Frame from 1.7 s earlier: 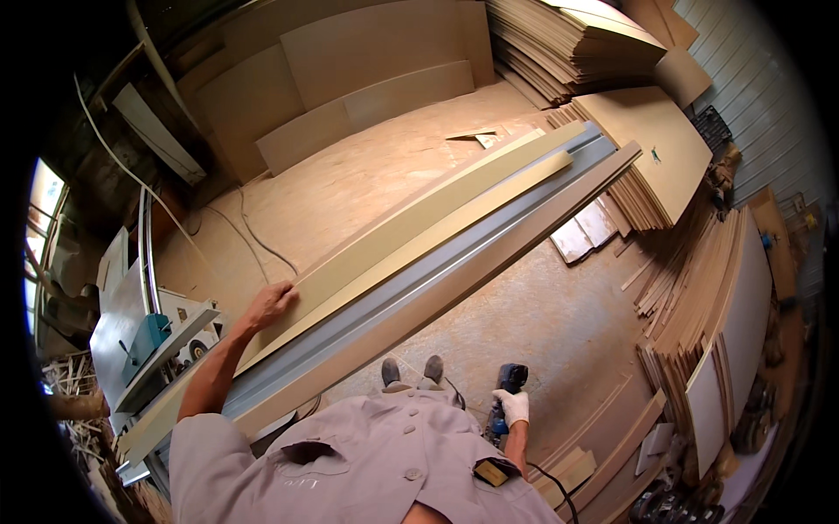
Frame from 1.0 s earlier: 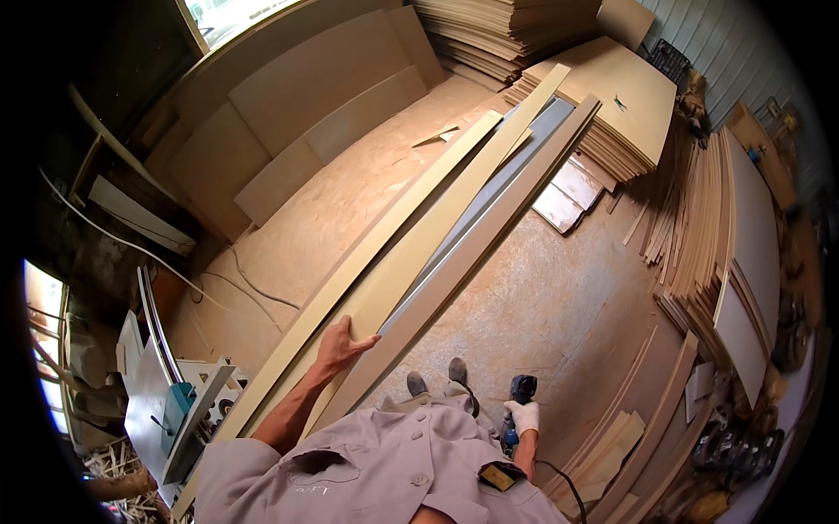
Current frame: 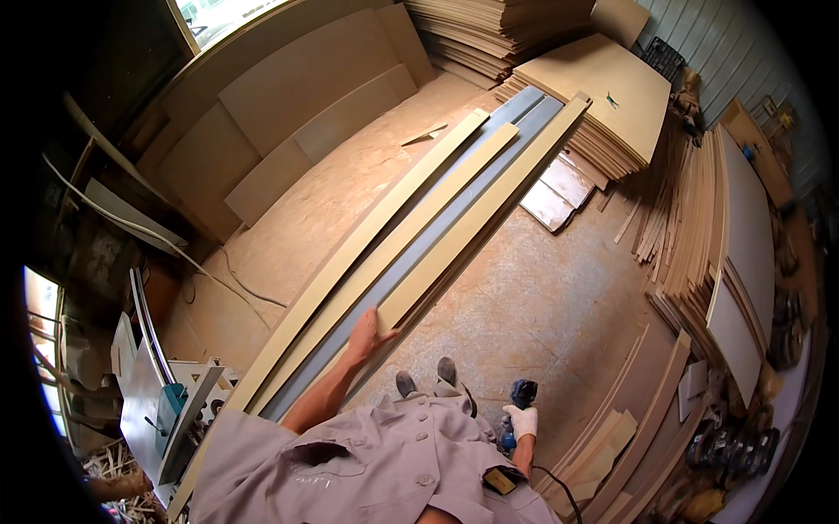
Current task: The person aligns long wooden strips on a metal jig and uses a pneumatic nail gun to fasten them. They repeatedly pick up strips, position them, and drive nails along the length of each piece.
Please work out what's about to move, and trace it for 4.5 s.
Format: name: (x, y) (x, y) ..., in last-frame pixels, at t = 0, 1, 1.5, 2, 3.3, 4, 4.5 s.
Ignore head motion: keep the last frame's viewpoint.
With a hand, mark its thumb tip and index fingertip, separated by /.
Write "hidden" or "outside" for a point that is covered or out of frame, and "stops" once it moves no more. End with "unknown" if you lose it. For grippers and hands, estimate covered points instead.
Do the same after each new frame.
blue pneumatic nail gun: (520, 401) (516, 385) (555, 355) (564, 389) (635, 184) (595, 112) (594, 115)
long pale yellow wooden strip: (439, 259) (420, 302) (487, 204) (514, 174) (544, 151) (549, 144) (563, 124)
left hand: (398, 334)/(377, 308) (327, 430)/(311, 411) (434, 295)/(418, 264) (483, 229)/(467, 205) (557, 155)/(544, 141) (564, 150)/(551, 137) (582, 127)/(570, 115)
right hand: (506, 406)/(509, 411) (503, 392)/(506, 395) (541, 361)/(543, 365) (543, 378)/(543, 383) (631, 186)/(631, 190) (598, 116)/(597, 118) (599, 119)/(599, 122)

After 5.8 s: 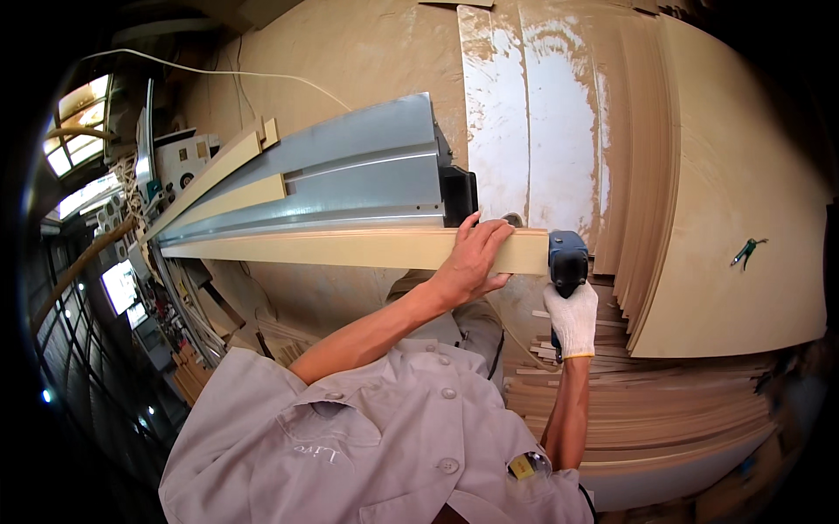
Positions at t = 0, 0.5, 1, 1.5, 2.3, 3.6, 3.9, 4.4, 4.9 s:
blue pneumatic nail gun: (566, 265) (574, 269) (579, 263) (581, 265) (576, 292) (469, 298) (442, 288) (403, 291) (394, 293)
long pale yellow wooden strip: (361, 249) (363, 248) (362, 251) (341, 249) (335, 247) (282, 246) (264, 248) stops
left hand: (503, 277)/(512, 229) (508, 277)/(517, 232) (509, 280)/(518, 233) (514, 274)/(521, 228) (521, 266)/(527, 225) (324, 256)/(317, 226) (292, 254)/(285, 230) (292, 260)/(285, 234) (336, 262)/(328, 230)
right hand: (551, 285)/(558, 279) (556, 289)/(560, 289) (559, 283)/(560, 289) (562, 282)/(563, 288) (549, 313)/(551, 311) (446, 318)/(458, 310) (427, 307)/(434, 307) (388, 312)/(397, 312) (379, 314)/(388, 309)

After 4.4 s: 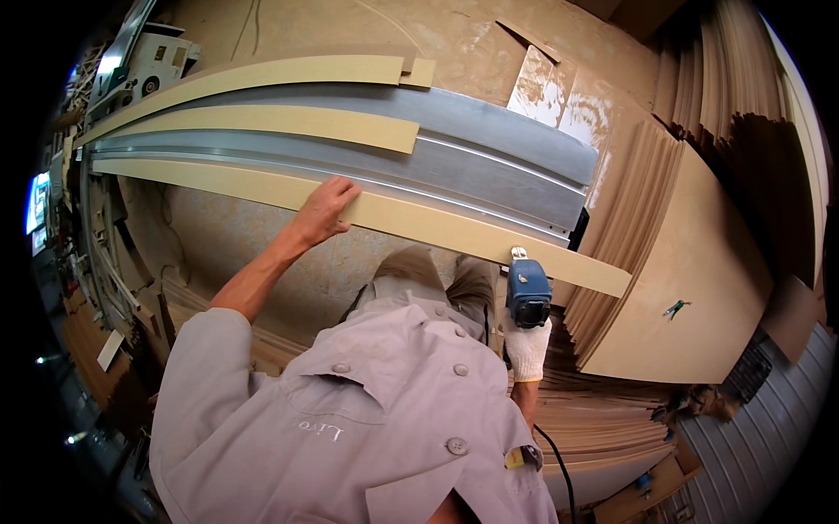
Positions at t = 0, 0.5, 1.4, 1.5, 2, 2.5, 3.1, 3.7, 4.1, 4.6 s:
blue pneumatic nail gun: (527, 293) (520, 294) (517, 302) (516, 299) (514, 291) (553, 295) (605, 303) (601, 309) (506, 281) (537, 297)
long pale yellow wooden strip: (321, 199) (331, 201) (346, 204) (345, 207) (343, 206) (350, 205) (365, 205) (348, 197) (313, 191) (331, 191)
left hand: (344, 225)/(357, 192) (425, 246)/(443, 211) (423, 248)/(442, 216) (423, 249)/(441, 217) (424, 246)/(441, 214) (422, 240)/(439, 211) (418, 230)/(435, 200) (421, 227)/(436, 196) (430, 229)/(446, 197) (431, 226)/(446, 197)
right hand: (503, 310)/(510, 312) (494, 311)/(506, 308) (494, 318)/(508, 310) (493, 317)/(506, 307) (492, 310)/(504, 304) (529, 310)/(536, 309) (589, 307)/(586, 316) (581, 313)/(582, 308) (487, 298)/(488, 294) (518, 306)/(516, 307)

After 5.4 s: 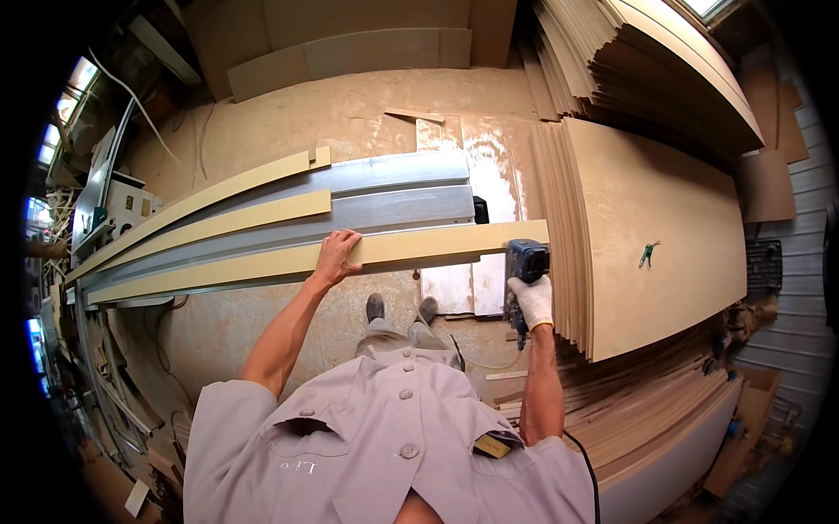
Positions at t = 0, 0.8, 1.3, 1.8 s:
blue pneumatic nail gun: (526, 269) (521, 271) (383, 290) (330, 297)
long pale yellow wooden strip: (308, 259) (292, 258) (250, 272) (227, 280)
left hand: (357, 266)/(360, 237) (364, 266)/(366, 236) (264, 287)/(264, 257) (217, 294)/(218, 269)
right hand: (511, 278)/(513, 281) (506, 280)/(506, 281) (368, 298)/(370, 305) (313, 313)/(318, 310)

